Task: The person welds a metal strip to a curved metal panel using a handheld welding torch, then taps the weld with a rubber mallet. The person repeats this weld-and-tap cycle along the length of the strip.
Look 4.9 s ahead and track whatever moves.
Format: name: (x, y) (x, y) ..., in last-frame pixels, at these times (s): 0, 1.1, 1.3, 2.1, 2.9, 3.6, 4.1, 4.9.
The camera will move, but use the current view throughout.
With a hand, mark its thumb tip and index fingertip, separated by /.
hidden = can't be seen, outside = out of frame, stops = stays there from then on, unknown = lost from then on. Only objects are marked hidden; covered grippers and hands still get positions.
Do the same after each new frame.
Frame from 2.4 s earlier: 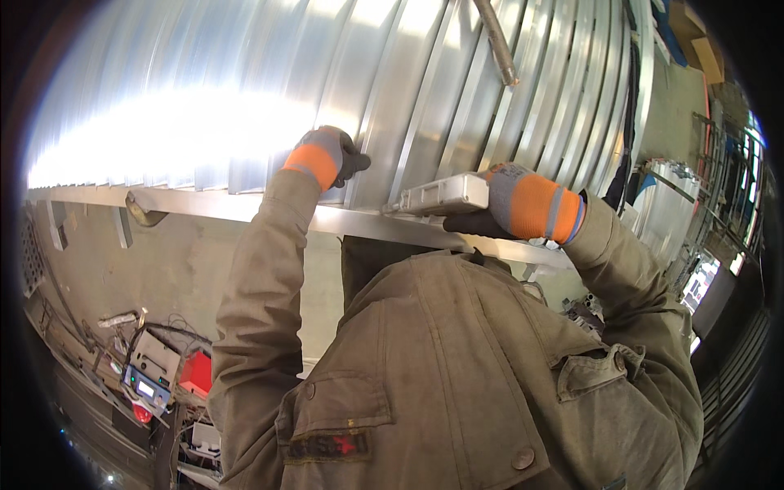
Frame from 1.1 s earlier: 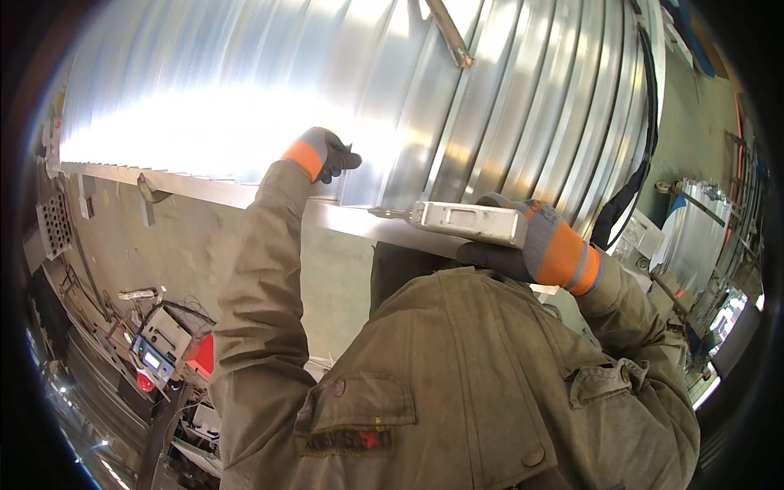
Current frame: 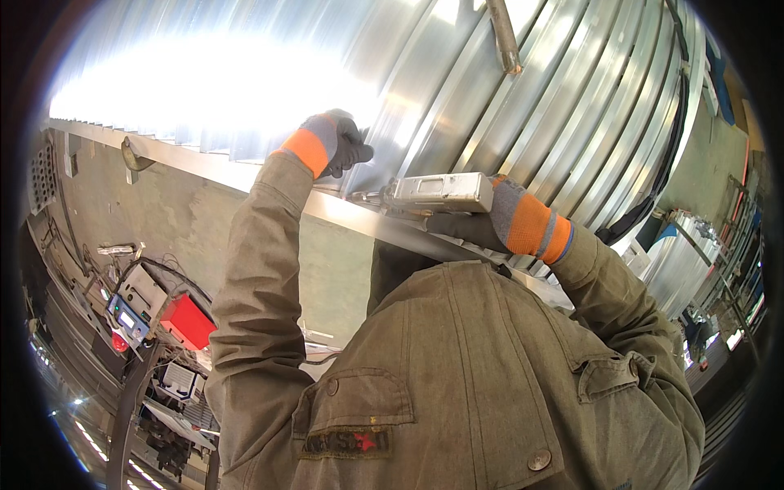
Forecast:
silver handheld welding torch: (439, 192) (440, 194) (441, 194) (448, 196) (447, 193) (478, 202) (450, 197) (448, 196)
left hand: (369, 155)/(349, 156) (366, 150)/(348, 161) (367, 150)/(349, 160) (371, 151)/(346, 159) (370, 148)/(354, 156) (368, 140)/(359, 150) (253, 148)/(254, 145) (265, 198)/(256, 185)
right hand: (467, 219)/(457, 201) (476, 220)/(465, 194) (479, 214)/(469, 189) (469, 221)/(465, 203) (446, 231)/(454, 209) (476, 240)/(474, 213) (451, 230)/(452, 211) (447, 230)/(446, 205)

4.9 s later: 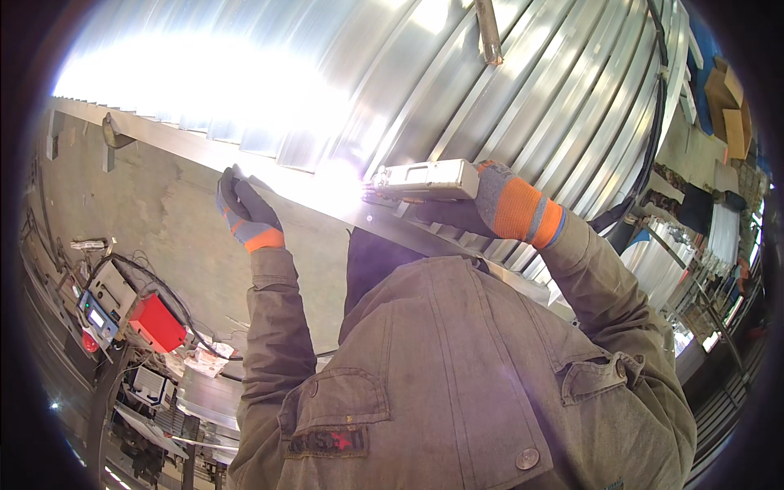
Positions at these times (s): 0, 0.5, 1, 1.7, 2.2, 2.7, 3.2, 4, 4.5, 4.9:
silver handheld welding torch: (425, 181) (424, 179) (419, 178) (447, 208) (458, 253) (483, 250) (463, 214) (453, 192) (450, 194) (446, 194)
left hand: (239, 181)/(231, 168) (238, 181)/(231, 168) (238, 182)/(232, 168) (232, 188)/(226, 174) (326, 121)/(321, 124) (382, 135)/(340, 142) (384, 143)/(354, 139) stops
right hand: (424, 214)/(422, 191) (423, 212)/(429, 193) (414, 212)/(426, 196) (460, 249)/(449, 209) (485, 276)/(485, 236) (494, 275)/(501, 235) (476, 245)/(475, 214) (449, 230)/(452, 203) stops

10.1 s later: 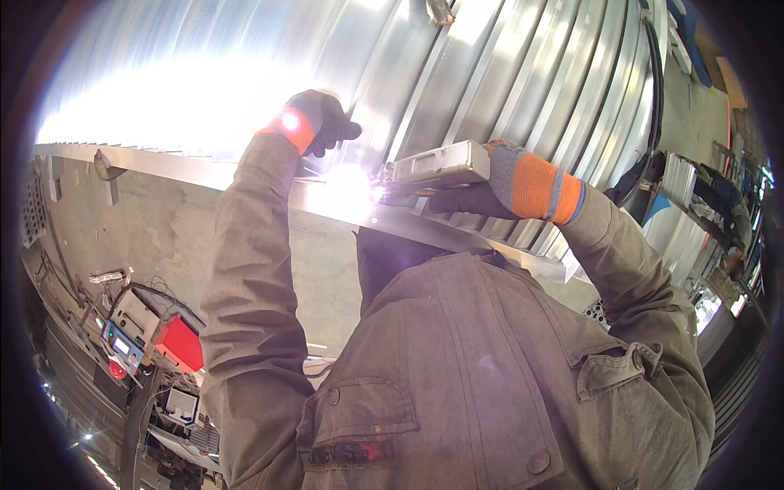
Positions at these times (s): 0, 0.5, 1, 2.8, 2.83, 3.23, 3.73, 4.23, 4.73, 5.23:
silver handheld welding torch: (437, 168) (438, 167) (448, 165) (474, 192) (474, 192) (473, 189) (479, 189) (481, 191) (485, 193) (487, 193)
left hand: (356, 134)/(333, 136) (357, 134)/(334, 134) (355, 124)/(333, 140) (394, 158)/(378, 161) (395, 158)/(377, 161) (384, 161)/(368, 159) stops
right hand: (436, 204)/(430, 181) (439, 205)/(434, 182) (447, 208)/(435, 177) (485, 224)/(473, 200) (485, 224)/(474, 201) (493, 219)/(486, 195) (491, 224)/(477, 195) (491, 222)/(476, 197) (490, 225)/(479, 203) (494, 227)/(481, 203)

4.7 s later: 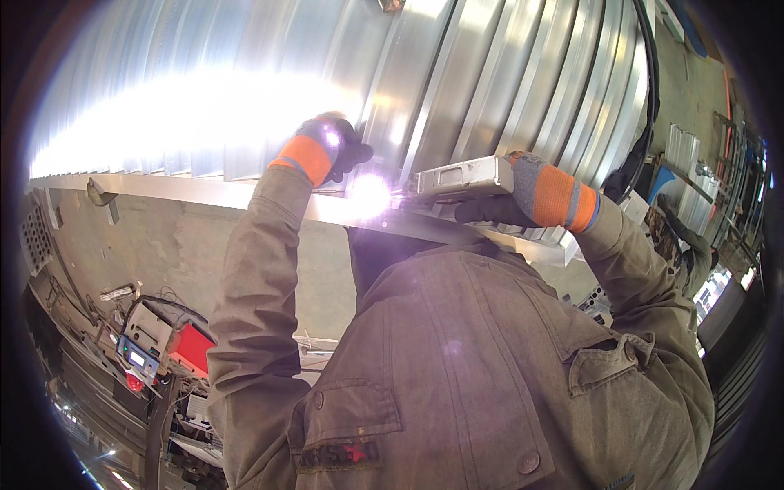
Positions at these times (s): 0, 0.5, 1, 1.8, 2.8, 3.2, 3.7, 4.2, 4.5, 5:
silver handheld welding torch: (463, 180) (465, 180) (455, 178) (365, 146) (343, 139) (345, 137) (345, 135) (344, 134) (350, 134) (353, 137)
small dark square welding glass: hidden hidden (313, 123) (187, 162) stops
left hand: (369, 152)/(350, 154) (367, 154)/(348, 155) (307, 114)/(305, 124) (141, 174)/(151, 177) (142, 171)/(157, 178) (137, 168)/(153, 178) stops
right hand: (470, 214)/(458, 191) (473, 216)/(460, 192) (460, 220)/(455, 194) (368, 195)/(354, 159) (342, 181)/(339, 153) (342, 180)/(343, 152) (345, 175)/(341, 152) (341, 176)/(337, 150) (352, 175)/(345, 151) (355, 178)/(350, 152)

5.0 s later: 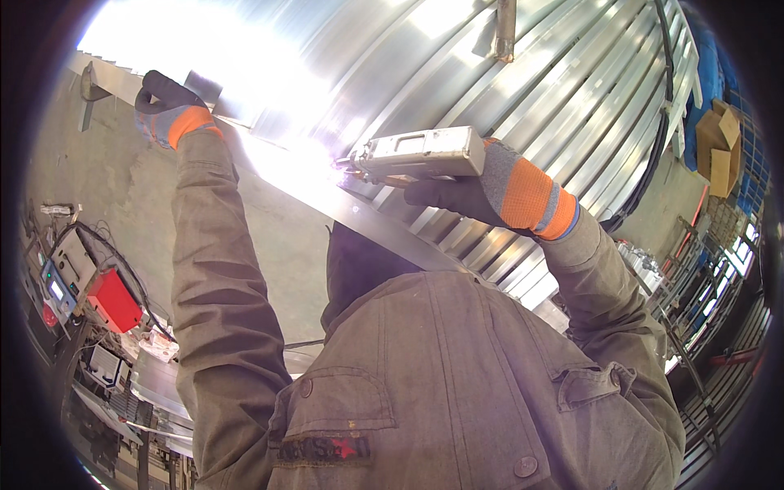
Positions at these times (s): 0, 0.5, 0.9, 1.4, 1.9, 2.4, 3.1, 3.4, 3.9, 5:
silver handheld welding torch: (419, 154) (418, 153) (413, 151) (408, 148) (478, 195) (512, 317) (521, 314) (514, 281) (545, 258) (570, 132)
small dark square welding glass: (202, 89) (203, 89) (203, 88) (206, 87) (202, 92) (230, 93) (405, 159) (410, 159) (410, 158) (408, 171)
orange-headed rubber mallet: (506, 12) (506, 12) (506, 12) (506, 12) (506, 12) (506, 12) (506, 12) (506, 12) (506, 12) outside
left hand: (149, 74)/(153, 89) (156, 61)/(154, 89) (152, 73)/(157, 87) (170, 81)/(172, 90) (155, 79)/(163, 87) (201, 70)/(195, 71) (416, 176)/(387, 167) (422, 180)/(395, 174) (421, 179)/(393, 180) (414, 190)/(389, 189)
right hand: (411, 195)/(402, 165) (409, 192)/(397, 166) (400, 195)/(396, 166) (394, 194)/(389, 165) (474, 249)/(474, 200) (521, 330)/(535, 301) (523, 330)/(539, 305) (516, 309)/(520, 282) (549, 288)/(572, 252) (470, 8)/(488, 13)

